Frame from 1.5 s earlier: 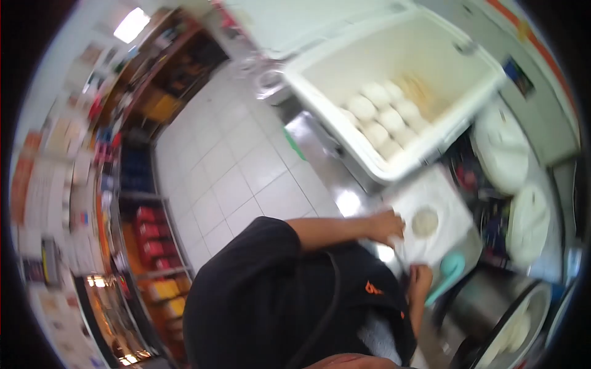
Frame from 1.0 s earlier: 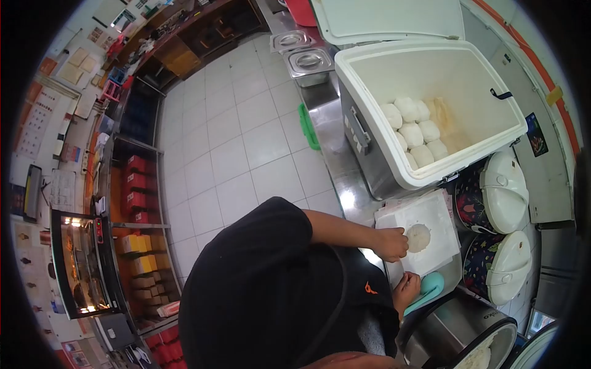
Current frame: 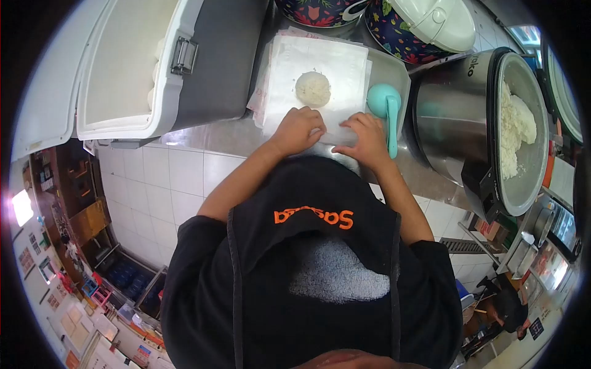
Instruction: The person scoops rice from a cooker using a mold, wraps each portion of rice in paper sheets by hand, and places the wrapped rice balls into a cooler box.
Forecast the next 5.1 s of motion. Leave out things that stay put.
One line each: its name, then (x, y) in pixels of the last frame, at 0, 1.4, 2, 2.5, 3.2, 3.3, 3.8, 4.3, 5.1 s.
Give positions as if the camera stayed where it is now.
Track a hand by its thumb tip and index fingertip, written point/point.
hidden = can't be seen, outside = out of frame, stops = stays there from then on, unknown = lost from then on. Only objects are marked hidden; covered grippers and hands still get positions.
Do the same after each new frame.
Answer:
rice ball with white paper wrapper: (313, 89) (314, 100) (311, 105) (312, 103) (310, 101) (312, 101) (334, 131) (395, 255) (94, 73)
left hand: (322, 134)/(322, 133) (301, 128)/(315, 110) (299, 104)/(304, 97) (294, 114)/(292, 110) (295, 113)/(294, 113) (296, 108)/(294, 109) (325, 156)/(331, 120) (391, 285)/(411, 269) (80, 148)/(66, 132)
right hand: (340, 141)/(346, 134) (318, 73)/(316, 66) (322, 111)/(323, 101) (335, 99)/(337, 95) (329, 109)/(329, 101) (331, 104)/(331, 96) (345, 112)/(340, 107) (359, 212)/(337, 198) (96, 82)/(99, 58)

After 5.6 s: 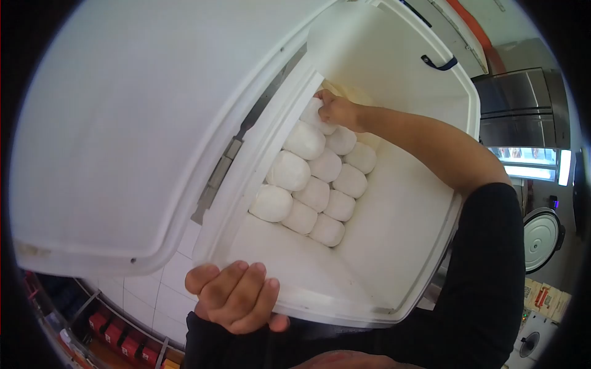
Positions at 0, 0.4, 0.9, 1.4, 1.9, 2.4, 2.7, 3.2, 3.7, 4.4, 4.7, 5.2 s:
teal rice mold scoop: hidden hidden hidden (423, 248) (497, 274) (490, 264) (486, 267) (456, 279) (458, 292) (486, 324) (432, 289) (381, 241)
rice ball with white paper wrapper: hidden hidden hidden hidden hidden hidden hidden hidden (458, 297) (489, 329) (433, 289) hidden
left hand: (289, 320)/(273, 279) (284, 324)/(274, 285) (282, 321)/(269, 277) outside/(234, 313) (453, 330)/(460, 308) (495, 301)/(499, 280) (495, 301)/(497, 276) (484, 314)/(493, 284) (484, 312)/(491, 280) (370, 239)/(374, 213) (355, 255)/(367, 224) (355, 255)/(366, 223)
right hand: (317, 118)/(311, 102) (309, 104)/(311, 93) (467, 114)/(484, 93) (423, 267)/(436, 262) (496, 290)/(505, 283) (493, 277)/(499, 267) (489, 280)/(496, 268) (464, 288)/(465, 276) (464, 301)/(465, 290) (483, 324)/(485, 314) (431, 303)/(428, 293) (378, 249)/(386, 231)

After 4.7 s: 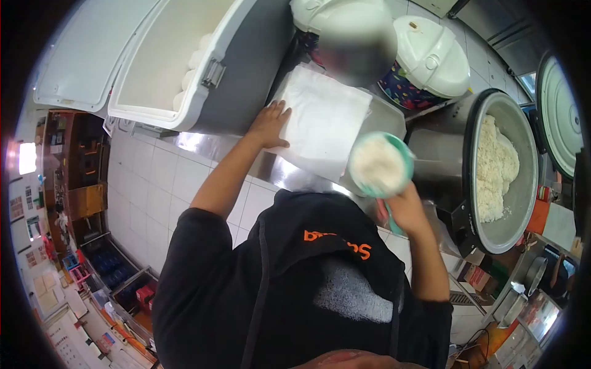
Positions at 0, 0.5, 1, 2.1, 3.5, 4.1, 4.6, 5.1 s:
teal rice mold scoop: (380, 166) (298, 118) (295, 111) (374, 127) stops
rice ball with white paper wrapper: (379, 164) hidden hidden (303, 114) (296, 122) (301, 133) (308, 128) (300, 132)
right hand: (383, 191)/(377, 174) (303, 130)/(303, 106) (295, 123)/(306, 101) (323, 157)/(324, 151) (320, 121)/(320, 119) (322, 144)/(323, 141) (328, 136)/(329, 134) (323, 141)/(324, 135)

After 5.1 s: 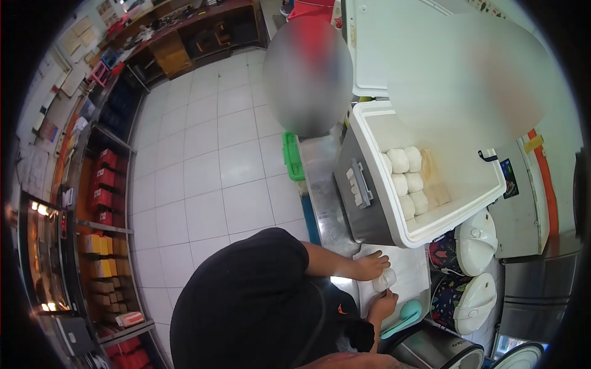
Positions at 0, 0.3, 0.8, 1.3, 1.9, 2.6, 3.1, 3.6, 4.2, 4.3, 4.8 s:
teal rice mold scoop: (410, 314) (410, 314) (410, 314) (410, 314) (410, 314) (410, 314) (410, 314) (410, 314) outside outside outside
rice ball with white paper wrapper: (384, 279) (385, 278) (390, 343) (427, 303) (421, 157) (373, 190) (371, 187) (400, 189) hidden hidden hidden
left hand: (377, 271)/(376, 270) (381, 265)/(386, 262) (383, 347)/(412, 338) (404, 313)/(416, 317) (366, 151)/(383, 128) (358, 142)/(367, 130) (356, 140)/(365, 130) (357, 138)/(370, 127) (411, 335)/(418, 331) (424, 342)/(430, 338) outside
right hand: (384, 293)/(387, 290) (393, 287)/(392, 287) (391, 329)/(394, 320) (434, 284)/(435, 263) (422, 179)/(423, 156) (373, 195)/(380, 198) (365, 192)/(375, 189) (457, 296)/(461, 299) outside outside outside

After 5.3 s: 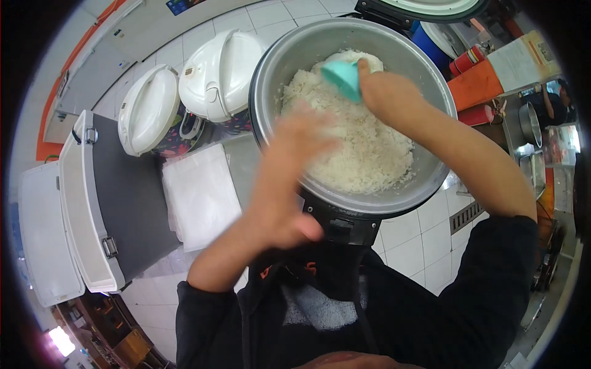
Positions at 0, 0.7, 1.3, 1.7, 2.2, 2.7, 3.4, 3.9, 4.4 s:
teal rice mold scoop: (343, 78) (313, 149) (345, 170) (369, 148) (322, 161) (342, 172) (441, 207) (196, 204) (202, 201)
rice ball with white paper wrapper: hidden hidden (345, 180) (363, 156) (352, 173) (341, 187) (445, 241) hidden hidden
left hand: (319, 220)/(324, 129) (326, 119)/(310, 49) (329, 93)/(302, 54) (247, 92)/(291, 62) (336, 175)/(325, 92) (343, 162)/(319, 98) (190, 228)/(181, 216) (206, 230)/(189, 213) (207, 227)/(183, 197)
right hand: (371, 85)/(367, 60) (342, 141)/(318, 129) (377, 166)/(352, 148) (395, 152)/(374, 140) (348, 154)/(333, 140) (382, 169)/(357, 150) (410, 224)/(395, 166) (213, 206)/(196, 193) (203, 213)/(191, 200)

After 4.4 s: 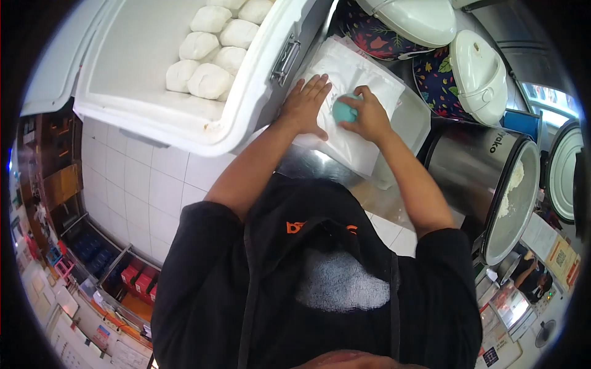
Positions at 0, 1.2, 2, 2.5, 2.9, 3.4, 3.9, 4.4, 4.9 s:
teal rice mold scoop: (346, 110) (407, 116) stops
rice ball with white paper wrapper: hidden (358, 122) (358, 122) (354, 133) (346, 138) (354, 136) (354, 137) (355, 138) (406, 265)
left hand: (323, 135)/(328, 85) (320, 157)/(321, 152) (314, 120)/(314, 120) (338, 150)/(353, 137) (337, 160)/(349, 142) (323, 135)/(321, 133) (328, 125)/(327, 115) (326, 125)/(329, 116) (383, 233)/(406, 200)
right hand: (344, 123)/(343, 100) (399, 130)/(415, 116) (381, 139)/(380, 144) (359, 96)/(358, 81) (357, 138)/(359, 137) (365, 137)/(367, 130) (362, 140)/(362, 138) (363, 129)/(364, 119) (392, 198)/(392, 182)

